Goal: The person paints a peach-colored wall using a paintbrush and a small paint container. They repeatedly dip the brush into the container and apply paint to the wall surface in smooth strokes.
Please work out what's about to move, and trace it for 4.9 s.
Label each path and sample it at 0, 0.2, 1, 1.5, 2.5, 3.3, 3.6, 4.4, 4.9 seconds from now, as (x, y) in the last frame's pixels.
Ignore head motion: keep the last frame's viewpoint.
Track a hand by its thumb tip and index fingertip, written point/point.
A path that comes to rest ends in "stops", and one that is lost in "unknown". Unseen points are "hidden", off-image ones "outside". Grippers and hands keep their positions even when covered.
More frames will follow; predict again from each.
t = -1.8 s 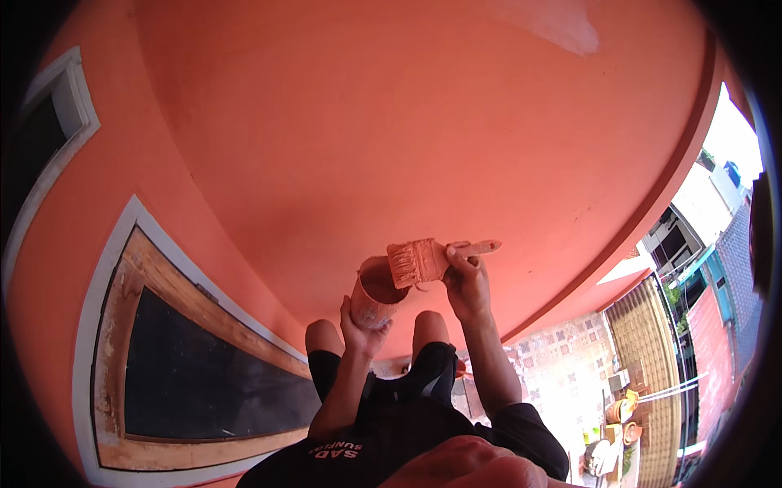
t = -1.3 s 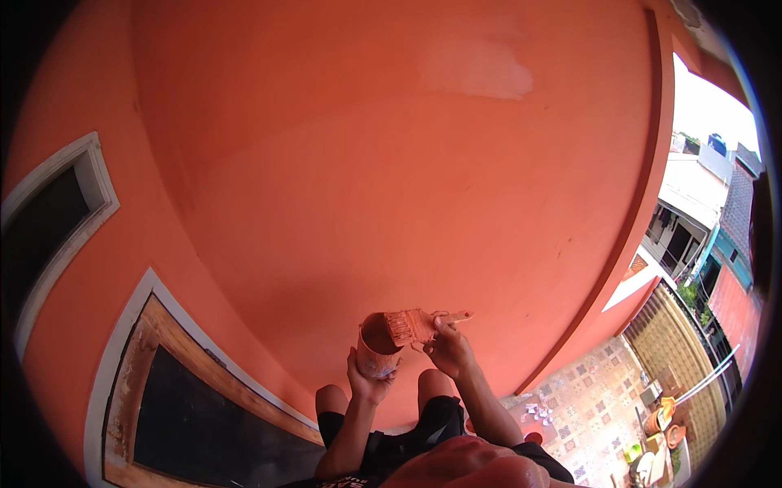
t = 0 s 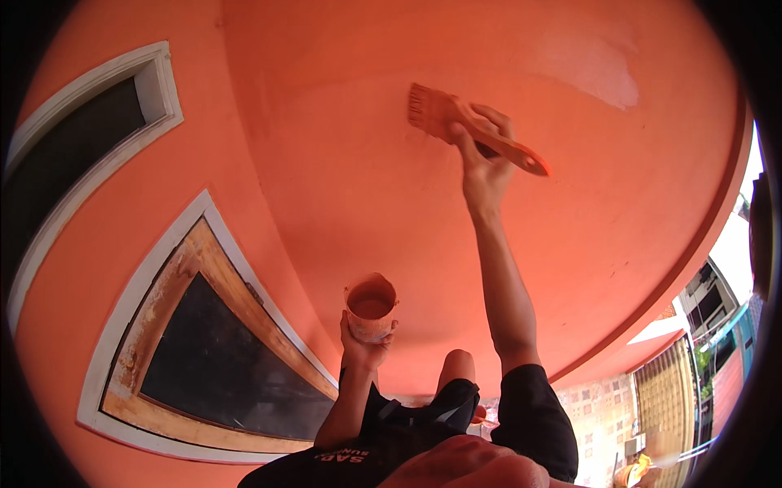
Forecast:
small paint container: (370, 307) (362, 305) (376, 300) (363, 304) (376, 307) (345, 311) (345, 309) (319, 317) (321, 317)
wide paintbrush: (469, 127) (437, 86) (379, 110) (669, 169) (563, 107) (502, 86) (330, 97) (283, 114) (482, 90)
left hand: (346, 310)/(381, 300) (339, 307)/(373, 295) (353, 302)/(391, 296) (339, 305)/(376, 298) (355, 306)/(388, 300) (322, 315)/(353, 303) (319, 310)/(351, 296) (296, 323)/(325, 306) (294, 323)/(320, 309)
right hand: (456, 124)/(473, 108) (416, 87)/(424, 72) (394, 111)/(387, 101) (663, 157)/(667, 159) (551, 109)/(559, 96) (497, 87)/(498, 73) (340, 104)/(331, 91) (291, 123)/(282, 115) (480, 90)/(468, 65)

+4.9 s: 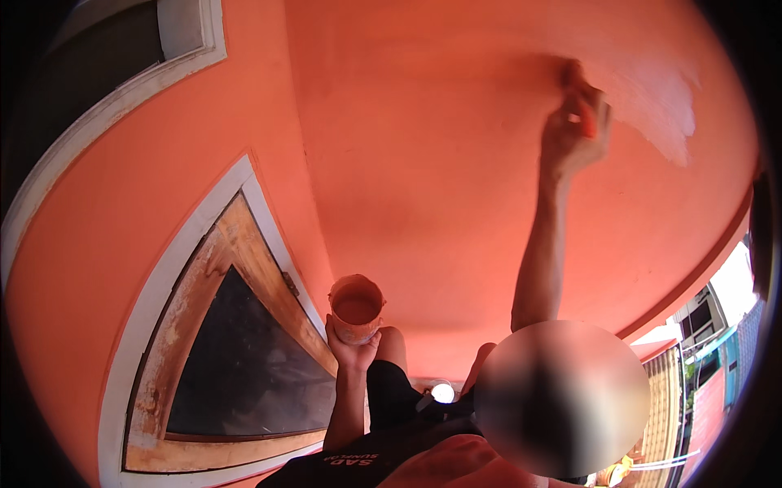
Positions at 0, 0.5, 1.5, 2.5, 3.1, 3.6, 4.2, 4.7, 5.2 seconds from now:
small paint container: (357, 307) (347, 318) (347, 321) (344, 328) (355, 321) (351, 325) (404, 312) (396, 320) (404, 330)
wide paintbrush: (580, 98) (451, 54) (315, 61) (462, 69) (323, 118) (670, 151) (517, 66) (689, 150) (656, 119)
left hand: (328, 314)/(355, 297) (316, 325)/(345, 306) (315, 330)/(342, 309) (317, 335)/(344, 315) (327, 325)/(357, 308) (326, 329)/(355, 314) (382, 316)/(419, 305) (374, 324)/(407, 313) (379, 333)/(417, 322)
right hand: (576, 96)/(572, 69) (430, 51)/(436, 43) (324, 59)/(300, 59) (448, 67)/(449, 57) (327, 121)/(320, 114) (671, 141)/(673, 139) (513, 75)/(515, 62) (685, 135)/(687, 136) (649, 109)/(653, 105)

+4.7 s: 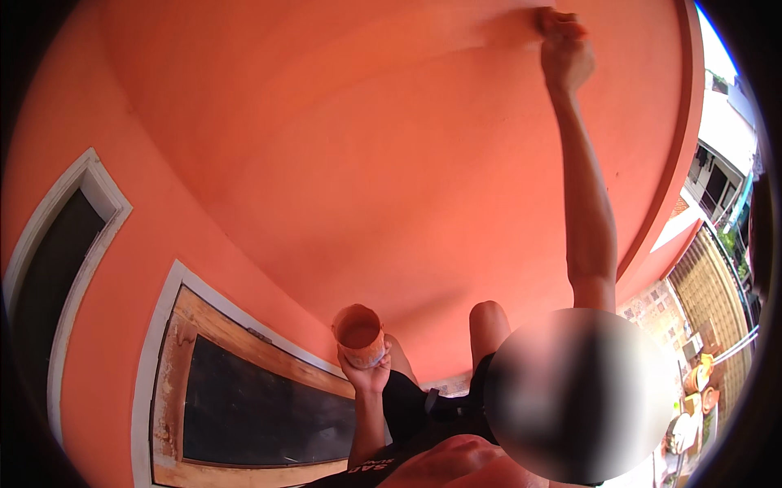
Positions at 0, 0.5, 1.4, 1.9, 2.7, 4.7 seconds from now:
small paint container: (359, 335) (369, 342) (373, 352) (383, 358) (387, 361) (387, 355)
wide paintbrush: (562, 26) (493, 22) (378, 258) (405, 299) (378, 329) (386, 348)
left hand: (340, 345)/(368, 326) (346, 351)/(380, 331) (343, 361)/(368, 341) (355, 373)/(373, 352) (353, 376)/(373, 353) (360, 369)/(371, 353)
right hand: (545, 14)/(552, 14) (478, 18)/(480, 12) (369, 262)/(371, 253) (403, 300)/(405, 288) (377, 347)/(363, 341) (380, 348)/(361, 346)

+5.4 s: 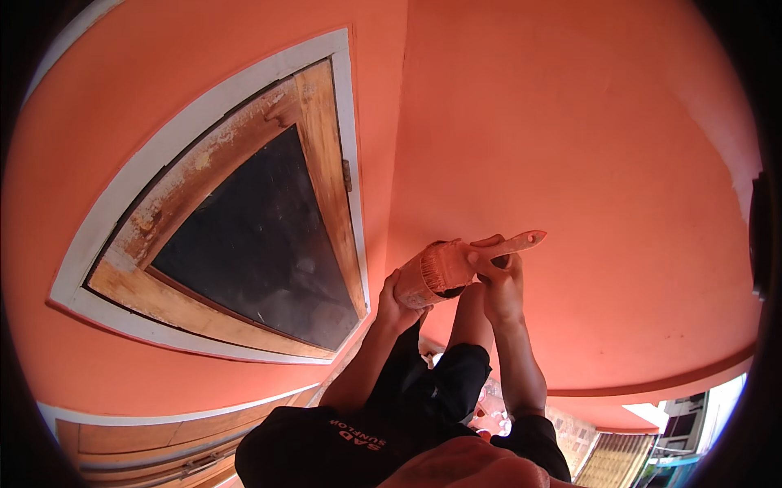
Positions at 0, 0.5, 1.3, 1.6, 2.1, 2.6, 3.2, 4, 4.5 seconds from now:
small paint container: (425, 279) (422, 248) (391, 254) (395, 259) (383, 267) (396, 274) (380, 282) (382, 292) (380, 296)
wide paintbrush: (477, 257) (496, 217) (428, 62) outside (397, 161) (423, 51) (468, 11) (438, 72) (397, 205)
left hand: (390, 267)/(419, 264) (382, 246)/(415, 242) (353, 255)/(384, 244) (357, 259)/(388, 246) (348, 269)/(376, 258) (357, 273)/(388, 261) (345, 280)/(379, 267) (347, 286)/(378, 274) (346, 290)/(378, 278)
right hand: (474, 252)/(477, 248) (509, 209)/(500, 198) (425, 64)/(426, 67) outside (403, 157)/(395, 156) (430, 56)/(411, 47) (451, 24)/(451, 25) (438, 83)/(429, 70) (405, 207)/(392, 204)

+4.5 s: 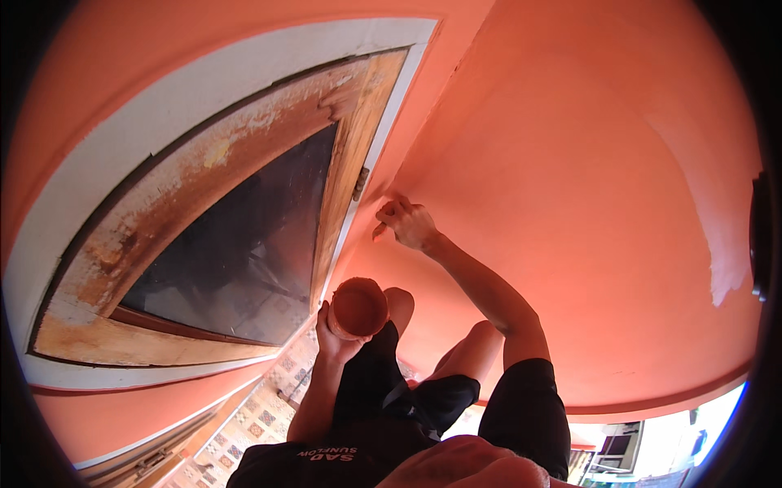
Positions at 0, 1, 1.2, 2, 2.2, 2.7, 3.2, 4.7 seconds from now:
small paint container: (358, 310) (365, 312) (388, 306) (430, 309) (430, 315) (448, 330) (447, 337) (433, 346)
wide paintbrush: (387, 215) (425, 203) (482, 255) (491, 328) (490, 334) (515, 340) (518, 349) (478, 345)
left hand: (321, 300)/(356, 291) (338, 301)/(382, 304) (360, 297)/(404, 302) (406, 293)/(428, 300) (405, 298)/(433, 305) (427, 306)/(460, 319) (428, 316)/(459, 328) (417, 322)/(451, 326)
right hand: (395, 219)/(382, 213) (421, 210)/(421, 203) (478, 254)/(480, 254) (496, 330)/(496, 323) (495, 337)/(495, 330) (520, 346)/(520, 338) (529, 355)/(524, 344) (467, 350)/(467, 344)

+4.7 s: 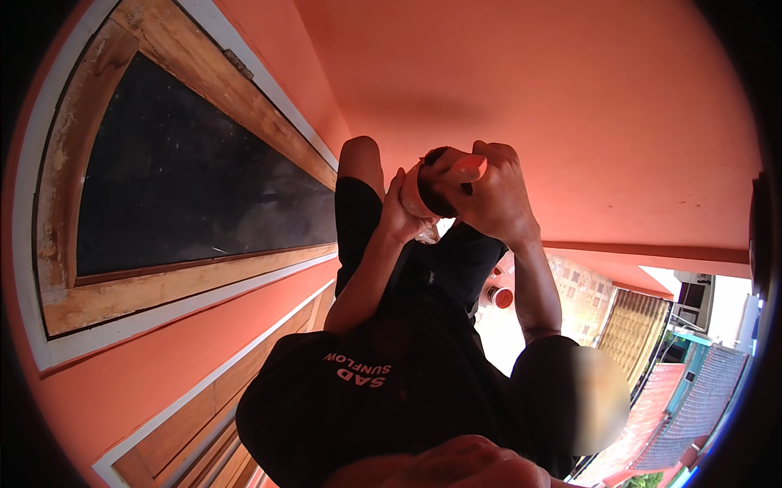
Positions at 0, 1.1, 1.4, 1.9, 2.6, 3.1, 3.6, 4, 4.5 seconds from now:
small paint container: (423, 187) (436, 174) (439, 175) (421, 162) (408, 120) (369, 102) (358, 91) (358, 90) (342, 101)
wide paintbrush: (458, 171) (480, 191) (504, 182) (499, 148) (483, 106) outside hidden outside hidden
left hand: (393, 165)/(435, 158) (395, 163)/(437, 156) (395, 165)/(434, 158) (380, 157)/(419, 147) (361, 119)/(398, 112) (319, 111)/(360, 93) (315, 95)/(356, 81) (318, 93)/(365, 76) (303, 108)/(344, 91)
right hand: (445, 181)/(443, 173) (464, 182)/(459, 161) (481, 174)/(482, 161) (507, 143)/(506, 133) (492, 104)/(490, 97) unknown

